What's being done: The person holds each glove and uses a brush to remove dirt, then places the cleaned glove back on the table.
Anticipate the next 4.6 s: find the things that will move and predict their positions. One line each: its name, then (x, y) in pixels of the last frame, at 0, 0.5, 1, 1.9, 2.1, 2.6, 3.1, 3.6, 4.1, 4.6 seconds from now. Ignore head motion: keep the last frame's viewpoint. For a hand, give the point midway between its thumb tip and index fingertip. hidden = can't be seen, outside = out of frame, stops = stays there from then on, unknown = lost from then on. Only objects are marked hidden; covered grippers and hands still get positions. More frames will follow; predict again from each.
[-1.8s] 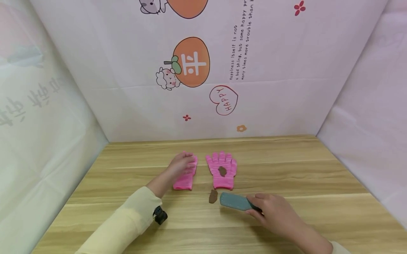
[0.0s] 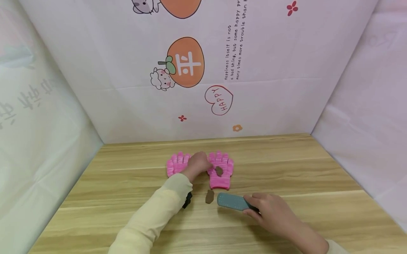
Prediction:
grey-blue brush: (237, 202) (238, 203) (239, 203) (238, 204) (238, 204) (237, 204) (237, 205) (236, 204) (234, 205) (230, 207)
pink knit glove: (220, 170) (220, 170) (220, 170) (213, 167) (212, 167) (212, 167) (211, 166) (210, 164) (207, 165) (203, 169)
brown dirt patch: (219, 171) (219, 171) (219, 171) (212, 168) (212, 167) (212, 166) (212, 165) (209, 161) (205, 163) (201, 166)
left hand: (212, 167) (212, 168) (212, 168) (210, 159) (209, 160) (208, 159) (209, 156) (207, 151) (205, 149) (198, 152)
right hand: (247, 206) (248, 207) (248, 207) (247, 207) (247, 207) (247, 207) (246, 207) (245, 207) (244, 207) (240, 209)

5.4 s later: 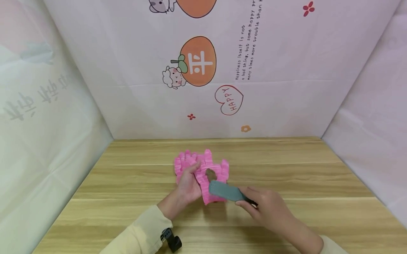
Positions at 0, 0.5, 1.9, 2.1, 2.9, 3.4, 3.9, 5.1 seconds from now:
grey-blue brush: (230, 193) (228, 185) (225, 185) (226, 185) (229, 186) (237, 182) (220, 185) (229, 190)
pink knit glove: (212, 179) (211, 182) (211, 185) (210, 185) (208, 183) (202, 181) (206, 181) (203, 178)
brown dirt patch: (211, 176) (209, 180) (209, 182) (208, 182) (206, 181) (200, 178) stops
left hand: (209, 161) (209, 163) (211, 170) (211, 171) (206, 171) (201, 167) (205, 166) (200, 165)
right hand: (239, 198) (239, 189) (236, 190) (236, 190) (239, 191) (246, 187) (231, 189) (238, 194)

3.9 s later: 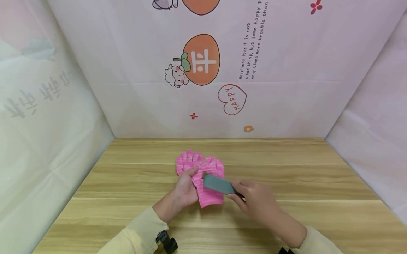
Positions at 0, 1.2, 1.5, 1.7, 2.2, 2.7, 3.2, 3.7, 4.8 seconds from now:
grey-blue brush: (223, 186) (232, 192) (241, 189) (240, 184) (224, 185) (226, 186) (235, 188) (245, 185) (226, 187)
pink knit glove: (209, 182) (205, 179) (201, 177) (203, 179) (211, 183) (210, 183) (209, 182) (203, 182) (211, 184)
left hand: (208, 166) (202, 165) (199, 161) (201, 164) (209, 167) (208, 168) (205, 168) (202, 167) (210, 168)
right hand: (234, 191) (241, 196) (250, 194) (250, 190) (235, 190) (237, 191) (245, 193) (255, 190) (237, 191)

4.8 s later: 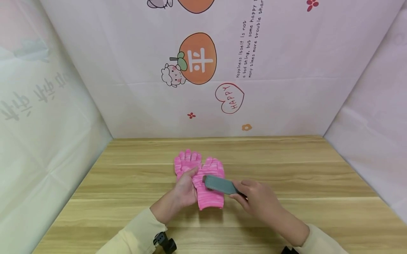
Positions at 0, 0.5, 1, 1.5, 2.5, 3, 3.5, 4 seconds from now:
grey-blue brush: (224, 186) (235, 189) (243, 182) (222, 188) (225, 190) (228, 192) (227, 187) (224, 186)
brown dirt patch: (207, 182) (207, 183) (205, 183) (206, 183) (207, 184) (207, 185) (207, 187) (210, 190)
right hand: (235, 190) (244, 193) (253, 188) (233, 192) (235, 194) (239, 196) (237, 192) (235, 190)

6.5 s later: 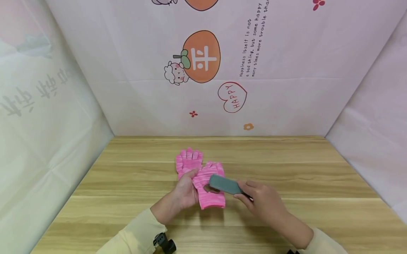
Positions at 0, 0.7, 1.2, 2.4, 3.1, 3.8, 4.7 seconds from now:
grey-blue brush: (229, 186) (235, 185) (243, 180) (227, 186) (234, 187) (240, 180) (223, 186)
right hand: (239, 190) (245, 190) (252, 185) (238, 191) (244, 191) (249, 186) (233, 190)

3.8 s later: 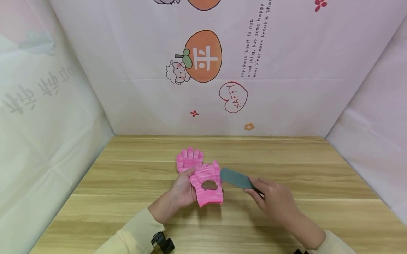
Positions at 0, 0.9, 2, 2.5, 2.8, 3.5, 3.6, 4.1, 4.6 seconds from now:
grey-blue brush: (240, 180) (224, 186) (230, 186) (225, 184) (226, 184) (232, 184) (234, 183) (240, 180) (229, 185)
right hand: (250, 185) (234, 190) (240, 190) (235, 189) (236, 188) (242, 189) (243, 189) (249, 186) (238, 190)

